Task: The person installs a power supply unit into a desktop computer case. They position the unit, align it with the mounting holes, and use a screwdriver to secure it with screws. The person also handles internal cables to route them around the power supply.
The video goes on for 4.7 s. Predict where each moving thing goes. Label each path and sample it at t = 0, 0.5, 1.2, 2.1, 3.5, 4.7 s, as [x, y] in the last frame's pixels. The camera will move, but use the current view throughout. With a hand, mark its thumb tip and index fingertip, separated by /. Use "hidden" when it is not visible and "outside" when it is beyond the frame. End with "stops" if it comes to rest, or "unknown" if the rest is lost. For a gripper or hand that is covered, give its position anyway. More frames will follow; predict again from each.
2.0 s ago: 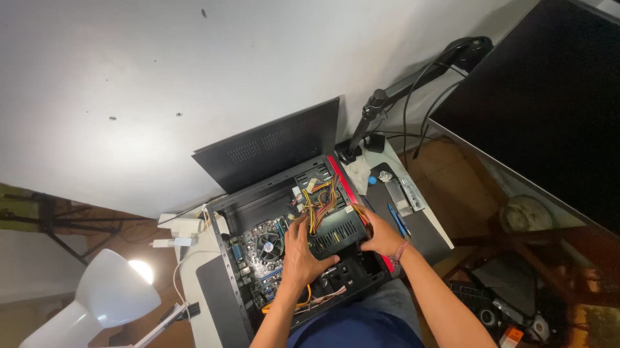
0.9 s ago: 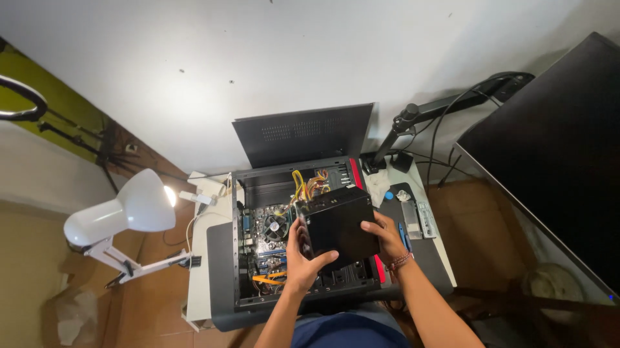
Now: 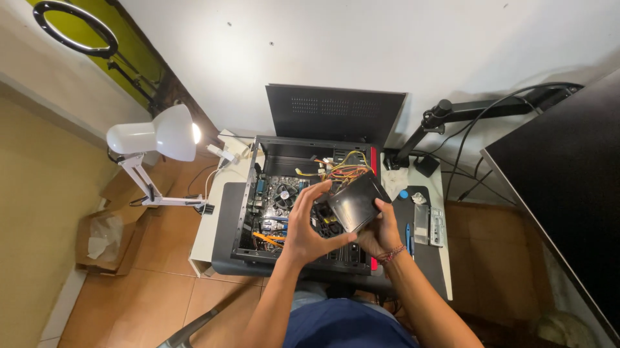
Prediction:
black power supply unit with cables: [357, 203] [338, 202] [339, 185] [330, 188] [343, 187] [334, 193]
yellow-handled brush: hidden hidden [379, 185] hidden [378, 201] [377, 206]
left hand: [354, 235]/[327, 182] [328, 225]/[307, 184] [322, 197]/[320, 163] [313, 201]/[312, 165] [334, 210]/[324, 174] [308, 223]/[326, 203]
right hand: [378, 198]/[350, 192] [384, 189]/[343, 191] [378, 188]/[369, 184] [345, 189]/[366, 186] [378, 216]/[379, 200] [387, 218]/[386, 213]

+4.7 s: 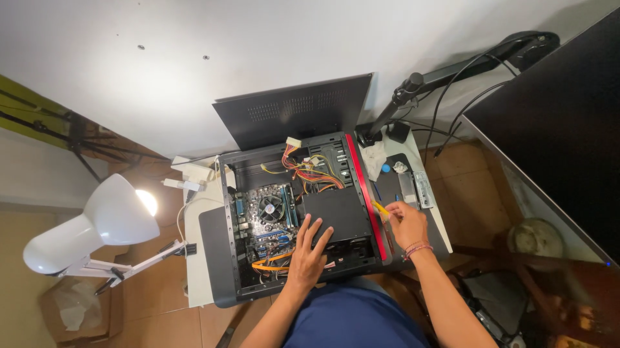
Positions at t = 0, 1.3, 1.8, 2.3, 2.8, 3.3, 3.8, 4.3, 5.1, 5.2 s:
black power supply unit with cables: [336, 215] [334, 225] [334, 225] [334, 225] [334, 225] [334, 225] [332, 224] [331, 222] [347, 195] [349, 192]
yellow-handled brush: [381, 209] [363, 207] [358, 209] [358, 209] [358, 209] [360, 200] [364, 202] [363, 214] [382, 179] [385, 175]
left hand: [318, 253]/[331, 229] [336, 248]/[335, 237] unknown
right hand: [391, 215]/[389, 209] [367, 210]/[369, 207] [341, 253]/[341, 245] [349, 236]/[348, 229] [374, 210]/[377, 205] [365, 210]/[371, 201] [366, 211]/[366, 210] [355, 216]/[362, 219] [373, 184]/[368, 177] [375, 179]/[369, 182]

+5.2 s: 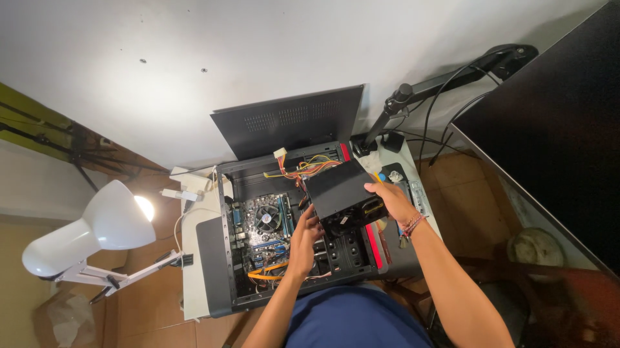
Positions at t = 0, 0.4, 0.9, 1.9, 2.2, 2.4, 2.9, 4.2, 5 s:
black power supply unit with cables: [344, 196] [342, 199] [342, 200] [337, 182] [339, 176] [335, 176] [338, 174] [349, 169] [346, 170]
yellow-handled brush: [377, 179] [372, 175] [367, 174] [398, 183] [389, 170] [364, 167] [377, 157] stops
left hand: [313, 227]/[312, 207] [335, 237]/[308, 195] [332, 235]/[323, 198] [328, 216]/[314, 178] [330, 213]/[317, 171] [331, 214]/[318, 171] [336, 210]/[321, 171] stops
right hand: [370, 185]/[365, 189] [363, 183]/[357, 180] [361, 180]/[370, 197] [395, 184]/[387, 184] [387, 177]/[382, 173] [362, 175]/[356, 169] [381, 161]/[375, 156] [374, 159]/[368, 159] [370, 162]/[365, 159]

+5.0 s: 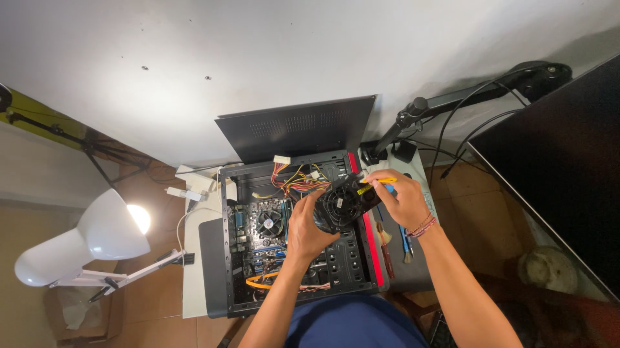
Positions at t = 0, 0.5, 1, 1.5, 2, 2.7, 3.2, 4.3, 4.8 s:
yellow-handled brush: [380, 181] [376, 183] [379, 181] [382, 178] [377, 182] [414, 209] [398, 239] stops
blue-handled brush: [405, 242] [405, 242] [405, 242] [405, 242] [405, 242] [405, 242] [405, 230] [434, 201] [400, 194]
right hand: [375, 184]/[370, 180] [375, 183]/[368, 182] [375, 184]/[369, 182] [380, 179]/[376, 179] [373, 183]/[367, 180] [408, 210]/[407, 216] [402, 240]/[406, 237] [406, 207]/[416, 202] [381, 199]/[383, 194]

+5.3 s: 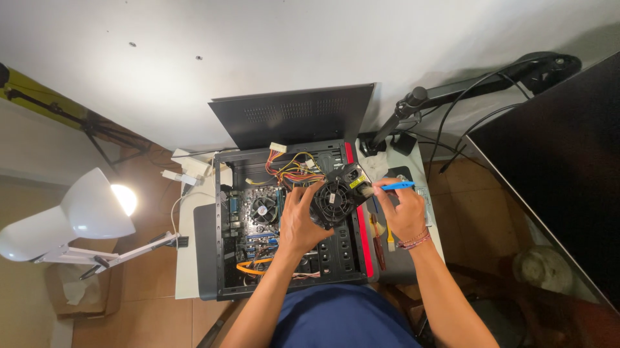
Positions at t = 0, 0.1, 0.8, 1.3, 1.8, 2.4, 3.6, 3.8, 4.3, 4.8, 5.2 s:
blue-handled brush: [391, 187] [400, 184] [391, 183] [388, 178] [394, 175] [390, 185] [375, 168] [374, 165] [374, 167] [374, 170] [379, 166]
right hand: [377, 189]/[379, 184] [382, 185]/[383, 181] [371, 188]/[372, 185] [371, 186]/[369, 181] [374, 185]/[372, 180] [376, 192]/[375, 186] [361, 174]/[359, 169] stops

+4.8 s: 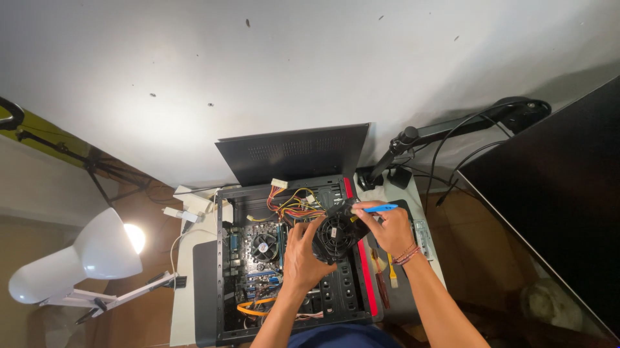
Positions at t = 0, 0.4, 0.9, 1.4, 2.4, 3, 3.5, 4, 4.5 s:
blue-handled brush: [376, 209] [381, 204] [389, 202] [360, 198] [380, 211] [375, 214] [385, 222] [390, 220] [352, 224]
right hand: [361, 211]/[359, 206] [364, 208]/[361, 203] [385, 214]/[378, 207] [351, 209]/[352, 200] [367, 214]/[365, 210] [360, 214]/[358, 212] [371, 225]/[371, 228] [374, 219]/[370, 219] [340, 229]/[337, 225]

